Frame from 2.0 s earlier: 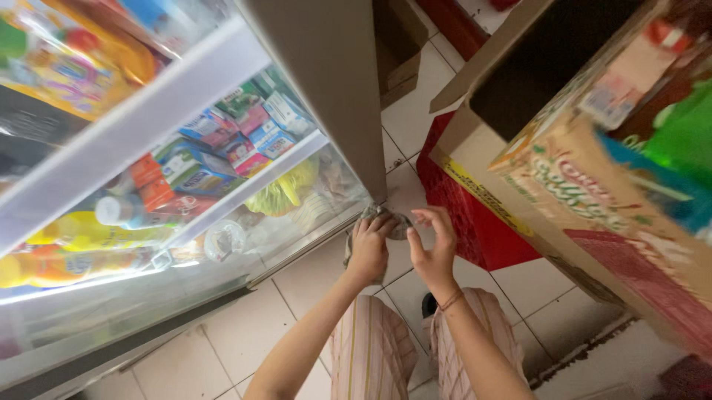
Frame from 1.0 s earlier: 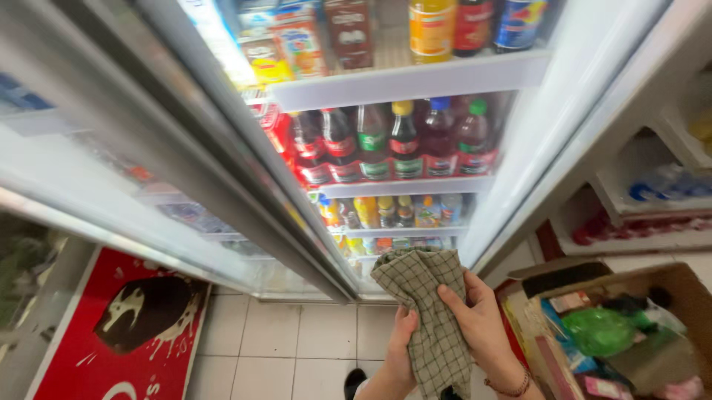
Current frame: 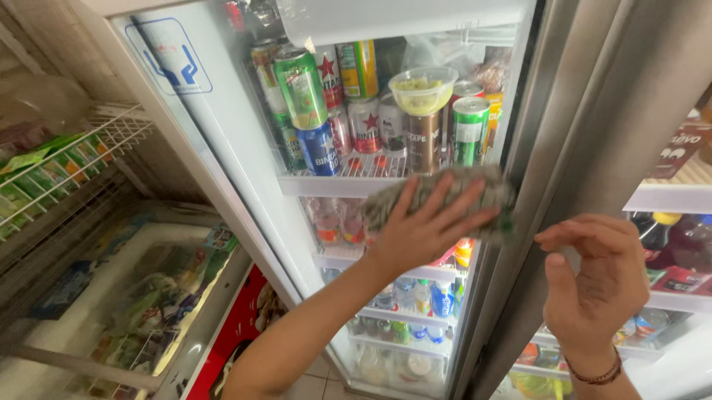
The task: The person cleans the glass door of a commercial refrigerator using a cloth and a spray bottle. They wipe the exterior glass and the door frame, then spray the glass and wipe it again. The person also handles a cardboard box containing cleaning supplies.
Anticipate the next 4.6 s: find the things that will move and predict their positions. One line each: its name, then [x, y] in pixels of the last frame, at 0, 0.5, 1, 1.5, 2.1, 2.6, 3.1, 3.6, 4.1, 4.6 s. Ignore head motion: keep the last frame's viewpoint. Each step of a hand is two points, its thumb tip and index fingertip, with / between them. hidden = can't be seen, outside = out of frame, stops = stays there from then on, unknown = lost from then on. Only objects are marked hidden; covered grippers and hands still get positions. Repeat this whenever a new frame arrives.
green checked cloth: [443, 206] outside outside outside [254, 172] [311, 201] [340, 76] [351, 69] [350, 236] [380, 233]
left hand: [470, 215]/[498, 194] [402, 46]/outside outside outside [272, 175]/[285, 160] [326, 208]/[342, 194] [336, 104]/[347, 76] [350, 101]/[365, 75] [363, 243]/[382, 236] [392, 245]/[407, 232]
right hand: [557, 247]/[575, 227] [473, 144]/[494, 132] [486, 91]/[517, 73] [375, 124]/[392, 110] [307, 130]/[316, 119] [352, 213]/[356, 198] [368, 221]/[372, 208] [376, 234]/[379, 221] [373, 265]/[375, 253] [362, 266]/[362, 257]

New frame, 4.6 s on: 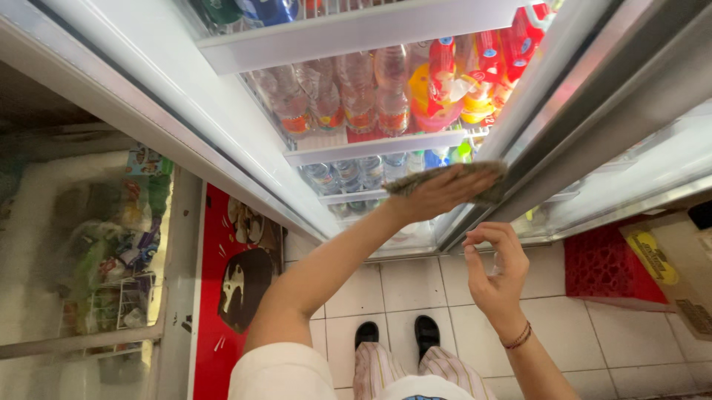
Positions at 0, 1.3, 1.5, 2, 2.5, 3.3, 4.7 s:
green checked cloth: [451, 182] [352, 185] [358, 201] [315, 131] [340, 166] [452, 140] [440, 199]
left hand: [469, 193]/[495, 176] [367, 197]/[375, 175] [368, 207]/[375, 192] [335, 152]/[333, 131] [353, 177]/[360, 164] [449, 159]/[475, 145] [438, 220]/[455, 212]
right hand: [469, 245]/[470, 238] [414, 240]/[412, 233] [407, 228]/[405, 221] [419, 216]/[441, 199] [438, 212]/[467, 192] [466, 217]/[472, 196] [463, 270]/[463, 263]

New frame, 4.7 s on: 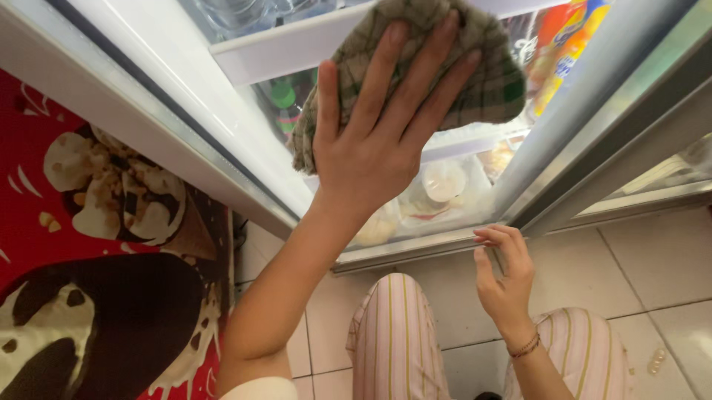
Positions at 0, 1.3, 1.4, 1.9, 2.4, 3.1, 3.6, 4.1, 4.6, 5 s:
green checked cloth: [412, 83] [272, 208] [300, 247] [312, 192] [369, 245] [417, 228] [454, 234] [522, 263] [611, 281] outside
left hand: [416, 136]/[447, 104] [278, 227]/[289, 209] [308, 253]/[317, 237] [326, 229]/[335, 206] [388, 250]/[406, 234] [437, 239]/[452, 224] [469, 246]/[481, 232] [505, 263]/[523, 255] [596, 293]/[595, 274] outside
right hand: [480, 246]/[478, 232] [367, 274]/[361, 265] [375, 277]/[369, 267] [422, 272]/[419, 263] [482, 266]/[481, 257] [491, 265]/[491, 256] [515, 276]/[517, 265] [566, 275]/[593, 261] [617, 280]/[618, 270] outside

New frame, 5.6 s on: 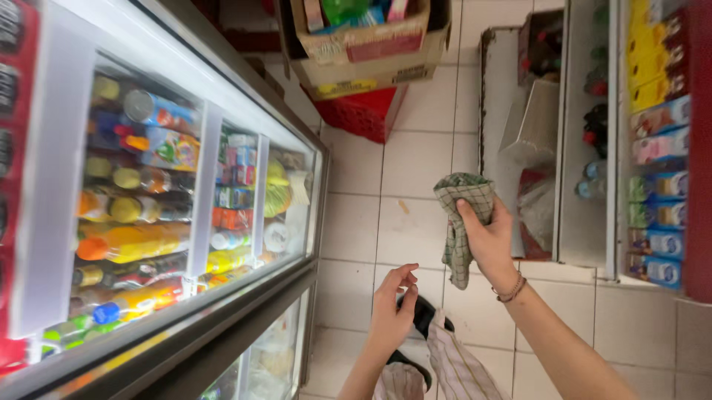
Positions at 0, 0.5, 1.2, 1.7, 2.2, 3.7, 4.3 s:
green checked cloth: [463, 217] [457, 110] outside outside outside outside outside
green spray bottle: [345, 9] [345, 9] [345, 9] outside outside outside [300, 72]
cardboard box of supplies: [365, 33] [365, 33] [365, 33] [365, 33] [365, 33] [365, 33] [326, 67]
left hand: [411, 287]/[415, 267] [341, 209]/[346, 197] [331, 44]/[326, 34] outside outside outside [342, 9]/[356, 7]
right hand: [458, 203]/[458, 199] [455, 94]/[460, 91] outside outside outside outside outside

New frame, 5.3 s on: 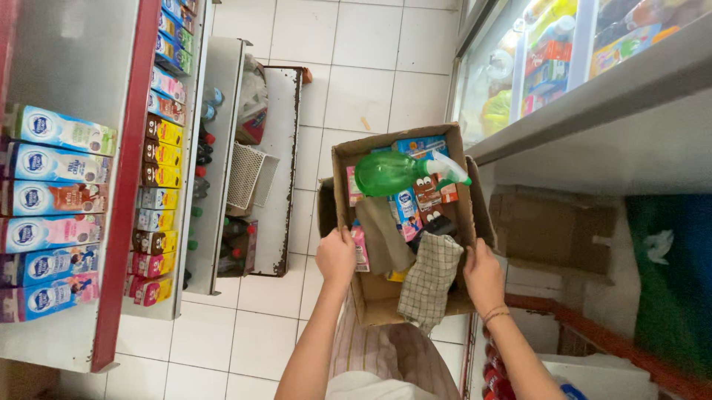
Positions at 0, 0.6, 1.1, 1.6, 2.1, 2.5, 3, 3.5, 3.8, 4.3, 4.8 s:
green checked cloth: [431, 280] [426, 246] [434, 237] [428, 233] [428, 177] [415, 189] [405, 183] [410, 191] [416, 178] [434, 153] [428, 82]
green spray bottle: [394, 173] [381, 139] [367, 146] [357, 149] [340, 124] [332, 108] [344, 92] [353, 103] [362, 91] [376, 63] outside
cardboard box of supplies: [405, 226] [395, 190] [390, 188] [384, 190] [376, 150] [367, 149] [366, 132] [376, 142] [381, 132] [400, 103] [390, 31]
left hand: [346, 227]/[345, 238] [348, 204]/[349, 217] [356, 216]/[358, 229] [353, 219]/[356, 232] [352, 194]/[357, 207] [337, 190]/[342, 204] [332, 171]/[334, 186] [338, 180]/[340, 195] [347, 170]/[346, 182] [362, 153]/[360, 166] [353, 94]/[353, 108]
right hand: [470, 248]/[474, 246] [466, 219]/[469, 220] [473, 206]/[478, 207] [468, 200]/[473, 200] [450, 142]/[457, 141] [445, 162]/[451, 161] [447, 163]/[454, 164] [451, 170]/[457, 173] [457, 162]/[463, 166] [478, 139]/[483, 141] [474, 75]/[480, 77]

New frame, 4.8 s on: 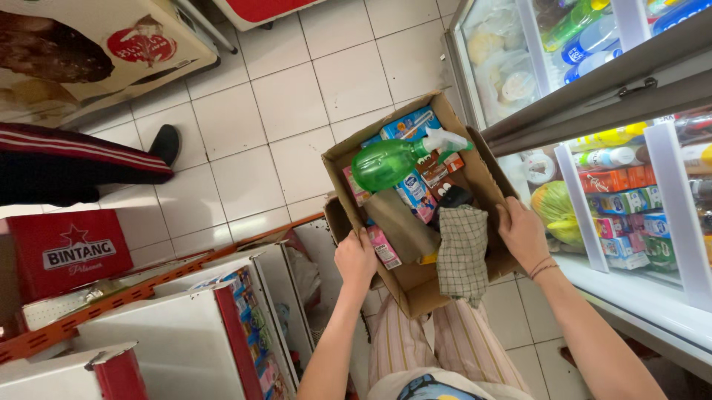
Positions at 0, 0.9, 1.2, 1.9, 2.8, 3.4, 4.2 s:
green checked cloth: [463, 252] [377, 168] [371, 172] [353, 85] [339, 81] [290, 71] [290, 71]
green spray bottle: [389, 162] [325, 62] [332, 70] outside outside outside outside
cardboard box of supplies: [417, 207] [348, 120] [350, 124] [338, 38] [312, 40] [258, 38] [258, 38]
left hand: [363, 229]/[362, 240] [285, 114]/[286, 126] [284, 107]/[284, 121] [272, 17]/[269, 33] [255, 27]/[240, 45] [375, 75]/[385, 64] [556, 137]/[582, 106]
right hand: [499, 207]/[505, 209] [411, 116]/[416, 118] [407, 120]/[412, 123] [379, 32]/[384, 38] [362, 23]/[373, 27] [425, 114]/[442, 110] [538, 142]/[552, 141]

